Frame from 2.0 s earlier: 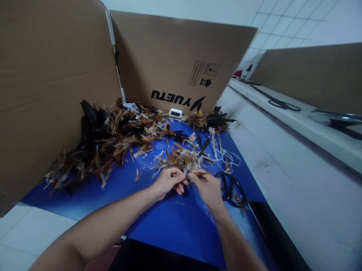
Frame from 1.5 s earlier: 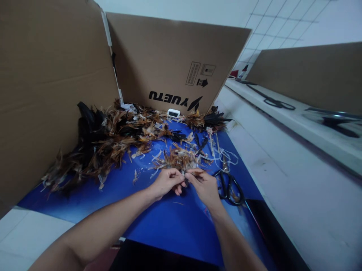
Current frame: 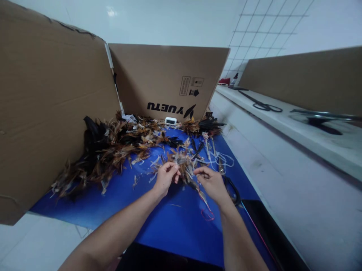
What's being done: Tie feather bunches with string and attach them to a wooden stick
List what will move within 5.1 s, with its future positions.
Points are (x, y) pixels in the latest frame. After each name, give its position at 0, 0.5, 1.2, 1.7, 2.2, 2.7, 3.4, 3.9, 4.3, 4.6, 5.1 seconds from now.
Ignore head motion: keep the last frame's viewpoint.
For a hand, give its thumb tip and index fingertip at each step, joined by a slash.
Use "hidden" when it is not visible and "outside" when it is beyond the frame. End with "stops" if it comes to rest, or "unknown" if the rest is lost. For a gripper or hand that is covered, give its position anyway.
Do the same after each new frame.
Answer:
small brown and grey feather bunch: (180, 160) (179, 161) (181, 161) (180, 160) (183, 164) (187, 166) (187, 167) (189, 168) stops
left hand: (179, 165)/(178, 168) (177, 164)/(177, 168) (180, 166)/(179, 170) (177, 164)/(177, 168) (180, 167)/(180, 171) (183, 171)/(183, 174) (183, 171)/(184, 175) (186, 175)/(186, 179) stops
right hand: (198, 175)/(194, 174) (196, 181)/(193, 182) (189, 183)/(187, 185) (189, 178)/(189, 181) (191, 173)/(191, 178) (186, 173)/(187, 180) (185, 175)/(186, 175) (188, 175)/(189, 176) (192, 170)/(194, 172) (190, 171)/(192, 172) (187, 175)/(189, 176)

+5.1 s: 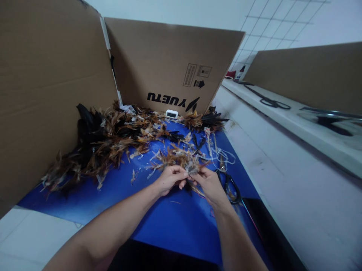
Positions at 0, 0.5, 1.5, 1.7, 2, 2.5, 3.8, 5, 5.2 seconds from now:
small brown and grey feather bunch: (193, 166) (193, 167) (192, 167) (192, 167) (192, 167) (190, 164) (186, 161) (183, 159) (183, 159)
left hand: (189, 173)/(188, 177) (189, 173)/(188, 176) (190, 174)/(188, 179) (189, 174)/(188, 178) (189, 173)/(188, 178) (185, 168)/(185, 172) (182, 164)/(180, 168) (179, 162)/(179, 166) (179, 162)/(179, 167)
right hand: (189, 172)/(191, 173) (191, 170)/(192, 170) (192, 170)/(193, 169) (191, 170)/(192, 169) (190, 170)/(191, 169) (196, 171)/(196, 169) (195, 186)/(193, 187) (195, 170)/(196, 165) (194, 170)/(195, 166)

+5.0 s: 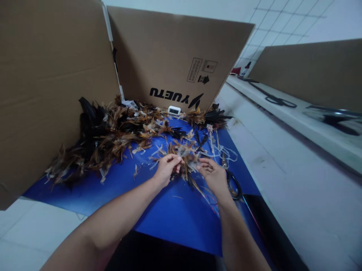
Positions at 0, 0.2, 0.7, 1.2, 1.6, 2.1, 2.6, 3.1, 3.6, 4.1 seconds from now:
small brown and grey feather bunch: (186, 154) (187, 155) (187, 155) (191, 158) (193, 160) (194, 162) (193, 161) (192, 161) stops
left hand: (182, 158)/(182, 162) (182, 158)/(182, 162) (183, 158)/(183, 162) (186, 161)/(185, 165) (189, 165)/(187, 168) (191, 167)/(189, 171) (189, 164)/(187, 168) (189, 164)/(187, 167) (189, 164)/(187, 169) (190, 166)/(187, 172)

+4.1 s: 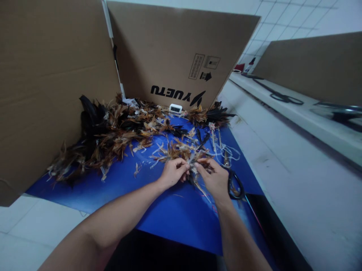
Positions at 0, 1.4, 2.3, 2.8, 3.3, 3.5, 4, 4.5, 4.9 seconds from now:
small brown and grey feather bunch: (193, 162) (193, 158) (200, 160) (202, 164) stops
left hand: (191, 165)/(189, 171) (189, 162)/(187, 166) (194, 166)/(191, 171) (197, 172)/(194, 175) stops
right hand: (197, 163)/(198, 162) (195, 165)/(197, 162) (205, 160)/(206, 162) (198, 168)/(198, 165) (198, 169)/(200, 169) (197, 169)/(200, 169) (196, 170)/(199, 170) (195, 171)/(196, 169) (194, 171)/(198, 171)

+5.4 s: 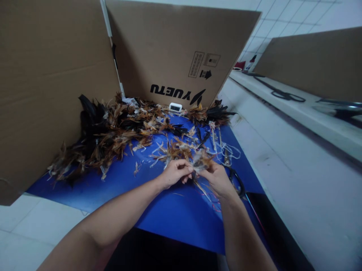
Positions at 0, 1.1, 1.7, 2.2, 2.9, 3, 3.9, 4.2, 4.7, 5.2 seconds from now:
small brown and grey feather bunch: (201, 160) (200, 162) (199, 161) (200, 161) (200, 160) (196, 159) (187, 151) stops
left hand: (195, 168)/(192, 172) (195, 169)/(192, 174) (193, 167)/(192, 171) (193, 166)/(192, 170) (193, 165)/(191, 170) (191, 162)/(190, 167) (184, 156)/(184, 160) stops
right hand: (195, 170)/(196, 165) (194, 169)/(196, 170) (194, 169)/(195, 165) (193, 168)/(194, 164) (194, 167)/(194, 165) (196, 166)/(196, 163) (196, 166)/(194, 166) (196, 167)/(193, 168) (198, 162)/(199, 162) (198, 161)/(199, 161)

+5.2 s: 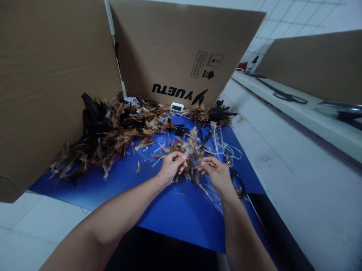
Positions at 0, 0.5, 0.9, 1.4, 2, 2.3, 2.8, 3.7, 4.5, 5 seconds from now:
small brown and grey feather bunch: (190, 151) (192, 152) (200, 159) (202, 161) stops
left hand: (187, 156)/(187, 159) (188, 157)/(188, 161) (194, 162)/(192, 167) (196, 165)/(193, 170) stops
right hand: (201, 161)/(201, 161) (204, 160)/(204, 160) (200, 162)/(203, 163) (196, 167)/(198, 165) (197, 166)/(199, 164) (197, 166)/(199, 165) (196, 167)/(199, 166) stops

